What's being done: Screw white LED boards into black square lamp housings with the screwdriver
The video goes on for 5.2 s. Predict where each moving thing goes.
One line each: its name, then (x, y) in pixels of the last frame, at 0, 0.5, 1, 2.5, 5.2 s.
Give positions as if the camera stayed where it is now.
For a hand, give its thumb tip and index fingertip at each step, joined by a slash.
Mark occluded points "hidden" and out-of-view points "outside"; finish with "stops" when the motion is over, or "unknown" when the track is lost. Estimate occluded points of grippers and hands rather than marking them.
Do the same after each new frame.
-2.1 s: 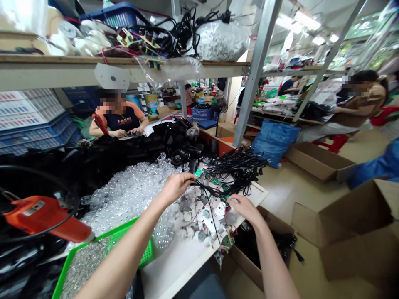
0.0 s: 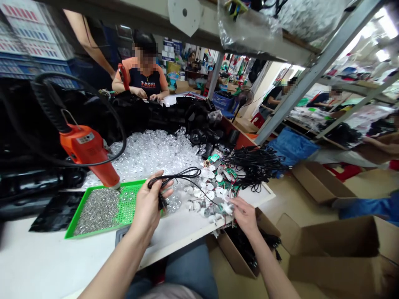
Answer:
white LED board with black power cord: (227, 208) (210, 231) (199, 262) (139, 285) hidden
left hand: (163, 179)/(161, 173) (166, 211)/(160, 203) outside outside (112, 274)/(108, 242)
right hand: (234, 204)/(225, 201) (236, 191)/(235, 186) (209, 237)/(208, 231) unknown

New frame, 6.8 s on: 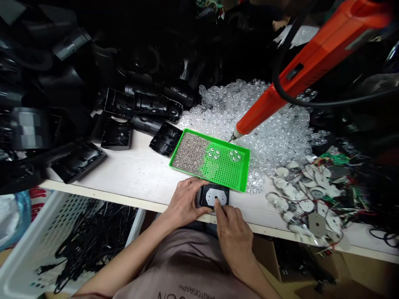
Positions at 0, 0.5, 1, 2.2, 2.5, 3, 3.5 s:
white LED board with black power cord: (216, 198) (213, 195) (211, 188) (216, 194) (212, 193) (210, 191) (209, 186)
black square lamp housing: (214, 198) (214, 195) (213, 193) (213, 195) (210, 194) (209, 193) (208, 188)
left hand: (209, 211)/(208, 184) (212, 196)/(208, 184) (212, 195)/(207, 182) (204, 198)/(208, 184) (203, 197)/(206, 185) stops
right hand: (223, 214)/(216, 201) (224, 213)/(218, 202) (260, 222)/(253, 214) (218, 206)/(209, 197) (220, 204)/(210, 195) (218, 202)/(208, 195) (218, 201)/(208, 193)

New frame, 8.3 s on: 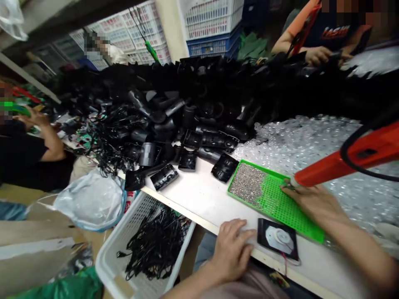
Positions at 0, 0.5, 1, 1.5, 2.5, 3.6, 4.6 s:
white LED board with black power cord: (279, 240) (281, 237) (274, 231) (275, 233) (273, 232) (273, 232) (274, 238)
orange electric screwdriver: (355, 155) (363, 145) outside outside outside (388, 256) (382, 267)
black square lamp housing: (278, 240) (282, 237) (275, 231) (275, 233) (274, 232) (274, 232) (272, 237)
clear plastic lens plate: (277, 185) (284, 186) (292, 187) stops
left hand: (249, 246)/(254, 232) (284, 251)/(284, 222) (276, 238)/(276, 217) (273, 233)/(275, 221) (274, 234)/(276, 221) (273, 233)/(277, 223) (293, 260)/(290, 258)

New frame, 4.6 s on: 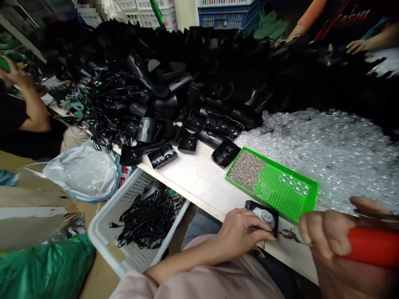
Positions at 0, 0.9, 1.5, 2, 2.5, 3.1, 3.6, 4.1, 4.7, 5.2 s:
orange electric screwdriver: (365, 247) outside outside (393, 234) outside outside (390, 230) (371, 248) (348, 170) (337, 173)
left hand: (278, 238)/(275, 237) (276, 237)/(274, 227) (257, 220)/(258, 200) (257, 220)/(258, 200) (272, 228)/(272, 217) (268, 227)/(266, 210) (257, 219)/(258, 199) stops
right hand: outside/(352, 200) outside/(365, 205) (369, 249)/(310, 196) (361, 250)/(310, 198) outside/(372, 202) outside/(368, 212) (364, 249)/(307, 197) (332, 232)/(294, 211) (322, 176)/(296, 158) (316, 177)/(300, 156)

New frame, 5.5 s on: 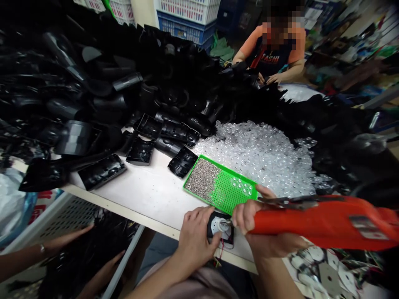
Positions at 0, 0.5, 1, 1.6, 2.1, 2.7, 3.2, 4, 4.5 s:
orange electric screwdriver: (318, 222) (276, 221) (275, 199) (274, 180) (291, 182) (289, 229) (285, 233) (277, 250) hidden
right hand: (313, 246)/(261, 186) (254, 239)/(230, 203) unknown

